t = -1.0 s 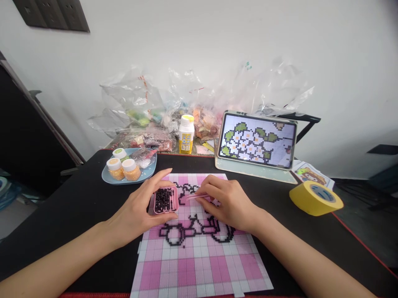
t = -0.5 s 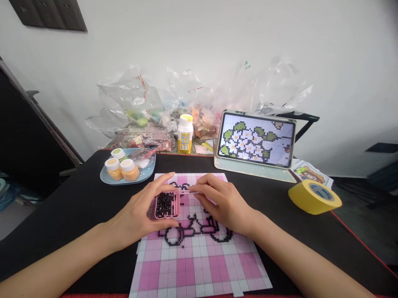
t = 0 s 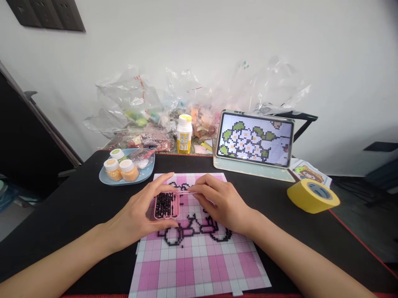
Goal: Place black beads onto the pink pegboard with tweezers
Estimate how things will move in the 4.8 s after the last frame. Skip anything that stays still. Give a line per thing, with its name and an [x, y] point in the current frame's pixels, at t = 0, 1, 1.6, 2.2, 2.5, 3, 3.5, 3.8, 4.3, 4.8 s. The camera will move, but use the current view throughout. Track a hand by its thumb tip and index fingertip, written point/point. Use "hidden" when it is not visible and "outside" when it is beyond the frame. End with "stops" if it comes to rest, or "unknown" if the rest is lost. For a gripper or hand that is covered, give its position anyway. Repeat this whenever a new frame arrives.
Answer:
small pink tray of black beads: [165, 204] [162, 198] [162, 199] [162, 198] [162, 198] [161, 197] [160, 196] [160, 195] stops
pink tweezers: [190, 193] [199, 197] [200, 196] [201, 195] stops
left hand: [178, 223]/[173, 174] [174, 209]/[167, 168] [174, 208]/[167, 169] [174, 209]/[167, 168] [174, 208]/[167, 167] [173, 208]/[165, 167] [171, 206]/[163, 166] [172, 204]/[163, 165] [171, 203]/[162, 165] [171, 200]/[161, 163]
right hand: [197, 193]/[189, 191] [196, 196]/[198, 199] [196, 196]/[198, 199] [199, 194]/[200, 197] [199, 194]/[202, 196] [201, 191]/[203, 193] [200, 193]/[201, 194] [199, 192]/[201, 194] [198, 194]/[200, 198] [200, 191]/[202, 194]

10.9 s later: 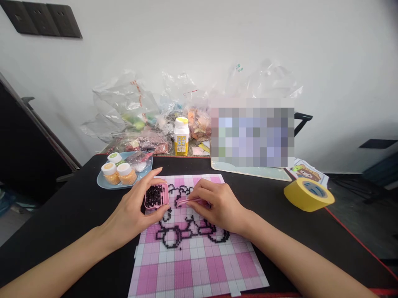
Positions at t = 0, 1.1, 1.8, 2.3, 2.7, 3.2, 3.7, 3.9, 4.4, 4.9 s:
small pink tray of black beads: [156, 195] [155, 196] [155, 195] [155, 196] [156, 197] [157, 198] [160, 205] stops
left hand: [167, 203]/[160, 168] [165, 202]/[159, 167] [165, 203]/[159, 168] [166, 203]/[159, 168] [167, 204]/[160, 168] [169, 205]/[161, 168] [173, 217]/[165, 173] stops
right hand: [188, 201]/[189, 201] [196, 199]/[196, 200] [194, 200]/[194, 201] [194, 199]/[194, 200] [193, 200]/[190, 199] [195, 199]/[196, 200] [192, 200]/[181, 197] [191, 201]/[181, 199] stops

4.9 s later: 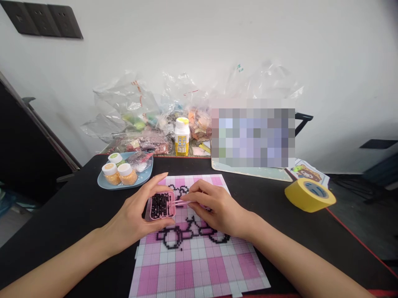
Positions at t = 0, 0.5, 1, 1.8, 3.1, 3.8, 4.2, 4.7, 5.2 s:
small pink tray of black beads: [162, 205] [162, 206] [162, 206] [158, 198] [153, 193] stops
pink tweezers: [185, 202] [184, 201] [184, 202] [197, 194] [197, 194] [200, 194] [204, 193] [210, 190] [208, 190]
left hand: [174, 219]/[166, 173] [174, 220]/[167, 174] [175, 220]/[167, 174] [171, 207]/[160, 168] [165, 198]/[155, 166] stops
right hand: [192, 203]/[180, 201] [192, 202]/[180, 201] [191, 203]/[181, 202] [196, 195]/[196, 197] [195, 194]/[197, 196] [196, 194]/[200, 197] [199, 192]/[202, 196] stops

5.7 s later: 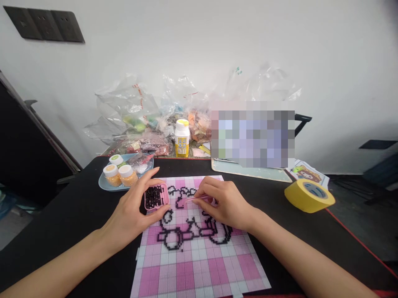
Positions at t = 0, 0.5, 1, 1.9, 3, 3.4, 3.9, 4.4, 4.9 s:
small pink tray of black beads: [156, 196] [157, 197] [159, 199] [158, 197] [158, 198] [158, 198] [158, 198] [160, 202] [162, 204]
pink tweezers: [198, 197] [196, 198] [196, 199] [197, 199] [195, 199] [195, 198] [195, 199] [190, 198] [185, 201]
left hand: [167, 202]/[158, 168] [169, 203]/[160, 169] [171, 206]/[161, 171] [170, 205]/[160, 170] [170, 205]/[159, 169] [170, 205]/[160, 170] [171, 205]/[160, 170] [173, 211]/[163, 172] [175, 217]/[166, 173]
right hand: [195, 199]/[197, 201] [193, 200]/[195, 202] [193, 201]/[195, 202] [194, 201]/[196, 202] [192, 201]/[193, 202] [193, 199]/[194, 200] [192, 200]/[193, 201] [192, 200]/[186, 198] [189, 204]/[180, 200]

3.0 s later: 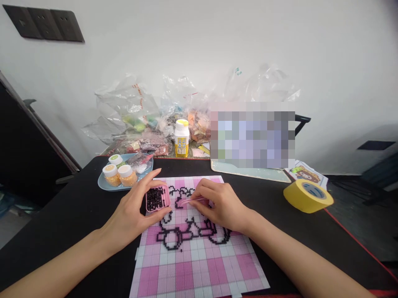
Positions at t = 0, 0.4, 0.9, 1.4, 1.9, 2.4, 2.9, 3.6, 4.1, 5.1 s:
pink tweezers: [195, 199] [195, 198] [194, 199] [189, 198] [184, 201] [185, 200] [198, 196] stops
left hand: [170, 205]/[159, 169] [170, 205]/[159, 170] [170, 205]/[160, 170] [172, 211]/[163, 172] [175, 217]/[166, 173] [174, 216]/[166, 173] [173, 211]/[164, 171] stops
right hand: [191, 201]/[192, 202] [192, 199]/[194, 200] [191, 200]/[192, 201] [192, 200]/[186, 198] [188, 204]/[180, 200] [190, 201]/[182, 200] [192, 197]/[197, 198] [191, 199]/[196, 200] [191, 198]/[196, 200] [196, 195]/[200, 196]

